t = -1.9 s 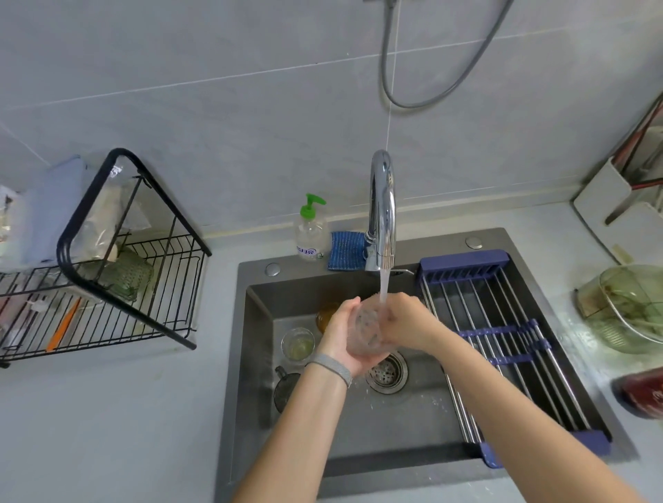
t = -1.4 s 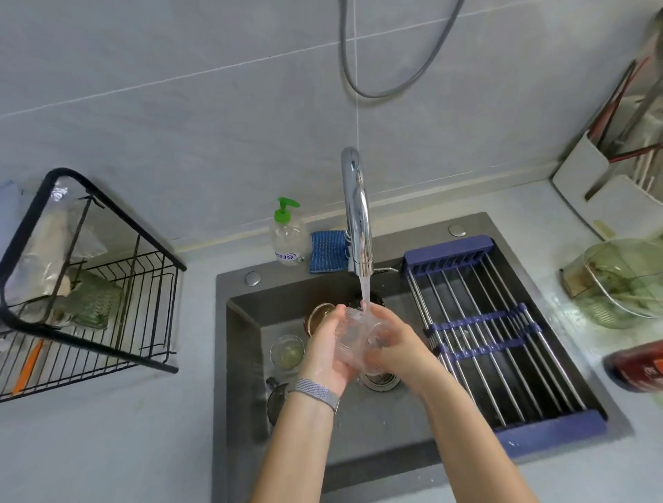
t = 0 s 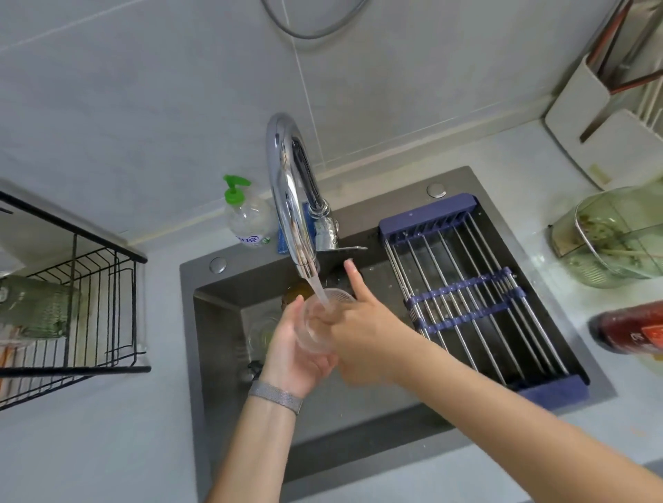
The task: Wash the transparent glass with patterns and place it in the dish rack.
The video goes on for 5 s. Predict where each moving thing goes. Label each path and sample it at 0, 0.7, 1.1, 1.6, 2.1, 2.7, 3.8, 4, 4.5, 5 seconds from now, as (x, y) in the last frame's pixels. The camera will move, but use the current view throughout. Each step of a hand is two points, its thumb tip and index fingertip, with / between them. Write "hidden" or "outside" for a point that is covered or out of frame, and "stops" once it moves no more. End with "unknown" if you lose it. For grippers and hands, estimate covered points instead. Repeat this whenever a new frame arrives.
clear ribbed stemmed glass: (322, 323) (338, 329) (342, 323) (333, 319) (335, 326) (331, 327) (345, 324) (341, 333) (341, 334) (349, 330)
left hand: (305, 295)/(332, 300) (323, 304)/(353, 315) (326, 302)/(353, 311) (315, 296)/(342, 307) (319, 300)/(343, 303) (310, 303)/(332, 305) (318, 307)/(335, 309) (299, 310)/(334, 310) (317, 313)/(338, 310) (353, 328)/(343, 313)
right hand: (342, 348)/(315, 325) (343, 375)/(320, 331) (345, 370)/(340, 352) (342, 365)/(326, 335) (332, 323)/(340, 338) (336, 337)/(334, 307) (357, 336)/(343, 315) (361, 338)/(341, 306) (363, 333)/(335, 309) (366, 343)/(348, 345)

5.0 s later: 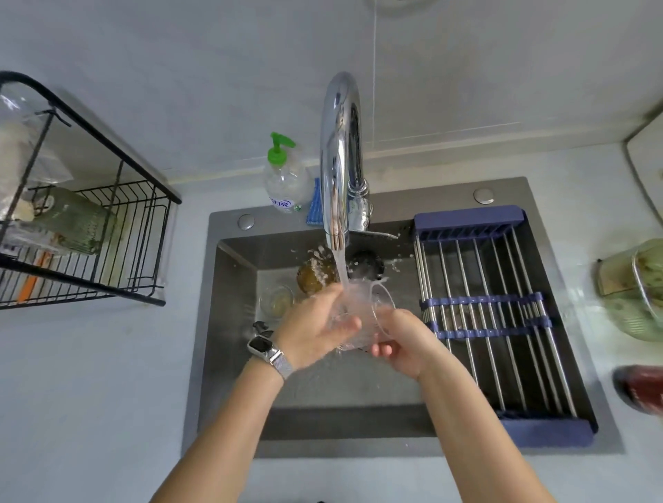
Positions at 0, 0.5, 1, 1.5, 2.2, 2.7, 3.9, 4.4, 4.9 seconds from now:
clear ribbed stemmed glass: (359, 314) (345, 296) (332, 313) (355, 303) (356, 300) (355, 301) (337, 284) (343, 291) (344, 291)
left hand: (366, 312)/(357, 296) (361, 297)/(328, 266) (361, 342)/(331, 300) (363, 324)/(338, 271) (334, 332)/(353, 311) (366, 308)/(351, 291) (356, 294)/(326, 273) (328, 268)/(336, 275) (331, 269)/(336, 276)
right hand: (373, 331)/(355, 328) (364, 266)/(339, 278) (324, 292)/(333, 285) (368, 280)/(349, 281) (345, 295)/(344, 293) (357, 281)/(351, 282) (335, 275)/(353, 280) (339, 281)/(352, 280) (349, 283)/(348, 256)

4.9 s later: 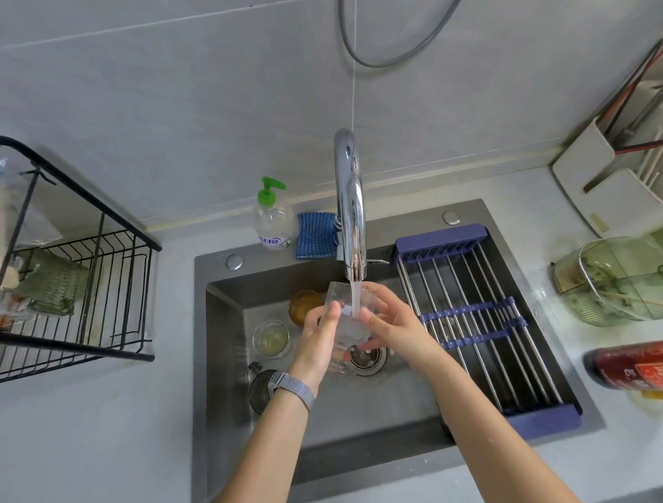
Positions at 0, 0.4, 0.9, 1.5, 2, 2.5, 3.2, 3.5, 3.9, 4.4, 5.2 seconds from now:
clear ribbed stemmed glass: (350, 318) (349, 319) (347, 325) (342, 315) (347, 336) (343, 328) (373, 344) (368, 376) (355, 392) (346, 401) (344, 371)
chrome faucet lever: (378, 261) (378, 261) (378, 261) (378, 261) (379, 262) (381, 245) (374, 246) stops
left hand: (336, 299)/(338, 305) (332, 300)/(351, 308) (327, 304)/(345, 311) (328, 306)/(335, 310) (324, 318)/(351, 327) (318, 312)/(342, 316) (355, 334)/(355, 318) (351, 361)/(357, 345) (331, 379)/(358, 367) (325, 390)/(340, 373) (278, 430)/(290, 430)
right hand: (356, 310)/(351, 285) (351, 295)/(352, 289) (369, 285)/(352, 283) (370, 292)/(350, 291) (395, 261)/(378, 270) (404, 238)/(379, 248) (357, 346)/(360, 315) (368, 364)/(354, 341) (352, 386)/(351, 357) (333, 399)/(348, 367) (341, 413)/(345, 345)

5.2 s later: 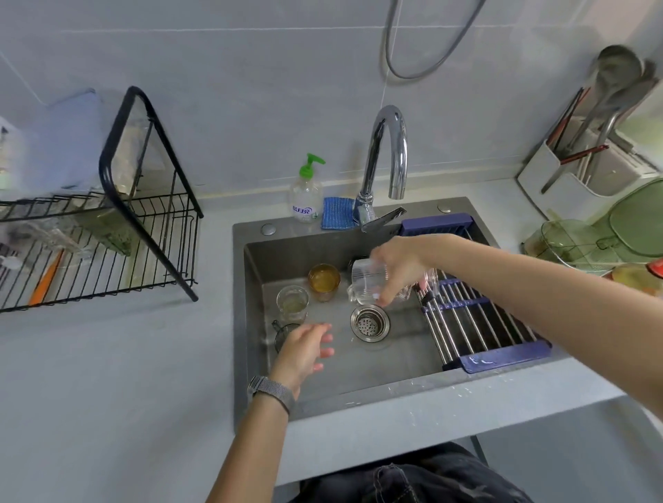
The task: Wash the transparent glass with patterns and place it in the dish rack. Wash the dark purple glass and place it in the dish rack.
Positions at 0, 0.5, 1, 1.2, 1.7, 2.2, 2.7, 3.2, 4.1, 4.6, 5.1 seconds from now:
clear ribbed stemmed glass: (378, 282) (371, 286) (345, 326) (347, 328) (338, 324) (296, 316) (149, 338) (114, 293) (155, 231) (162, 223) (154, 216)
left hand: (327, 324)/(334, 328) (295, 334)/(302, 335) (351, 323)/(335, 292) (353, 325)/(338, 299) (341, 310)/(336, 309) (239, 320)/(265, 315) (23, 409)/(40, 401) outside outside/(7, 329) (18, 326)/(28, 322) (92, 343)/(107, 342)
right hand: (379, 305)/(376, 269) (384, 304)/(366, 278) (336, 347)/(330, 314) (342, 349)/(323, 297) (360, 276)/(362, 289) (313, 286)/(316, 288) (135, 308)/(135, 305) (64, 268)/(85, 262) (133, 214)/(116, 216) (126, 225)/(129, 201) (160, 333)/(169, 314)

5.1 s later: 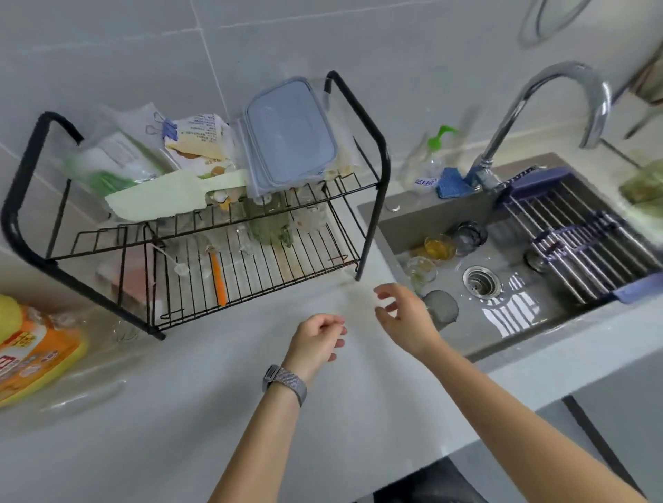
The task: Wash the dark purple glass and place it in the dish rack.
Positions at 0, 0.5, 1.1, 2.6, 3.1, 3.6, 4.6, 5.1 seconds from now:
dark purple textured glass: (468, 236) (468, 236) (468, 236) (510, 250) (549, 257) (537, 260) (533, 220) (562, 214)
chrome faucet lever: (521, 176) (521, 176) (521, 176) (521, 176) (521, 176) (521, 176) (538, 174) (554, 166)
left hand: (336, 323)/(345, 320) (484, 316)/(490, 314) (486, 288)/(494, 284) (511, 264)/(491, 257) (553, 230)/(544, 249) (552, 234)/(529, 253) (566, 210)/(520, 209) (574, 182)/(543, 203)
right hand: (378, 307)/(375, 289) (530, 315)/(521, 302) (537, 295)/(531, 279) (513, 257)/(505, 236) (568, 231)/(529, 253) (546, 230)/(510, 254) (530, 189)/(523, 171) (578, 217)/(532, 209)

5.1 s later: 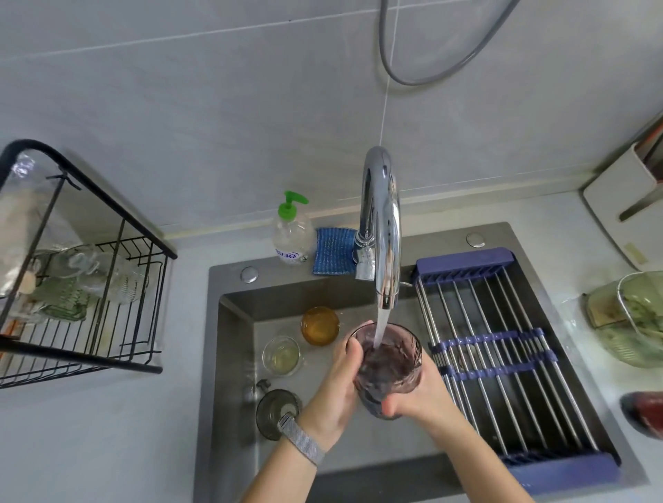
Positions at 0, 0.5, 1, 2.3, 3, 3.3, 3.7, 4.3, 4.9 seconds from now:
dark purple textured glass: (385, 368) (370, 375) (374, 384) (394, 359) (369, 375) (363, 364) (349, 362) stops
left hand: (378, 340)/(383, 334) (322, 351)/(341, 347) (351, 397)/(370, 378) (377, 369)/(375, 327) (362, 329)/(370, 332) (350, 335)/(358, 341) (345, 329)/(368, 357) (350, 333)/(369, 363) (340, 330)/(361, 343)
right hand: (368, 398)/(371, 337) (357, 390)/(365, 344) (359, 407)/(354, 360) (407, 344)/(386, 321) (368, 349)/(366, 354) (369, 351)/(365, 340) (364, 406)/(362, 384) (376, 404)/(368, 387) (346, 402)/(363, 374)

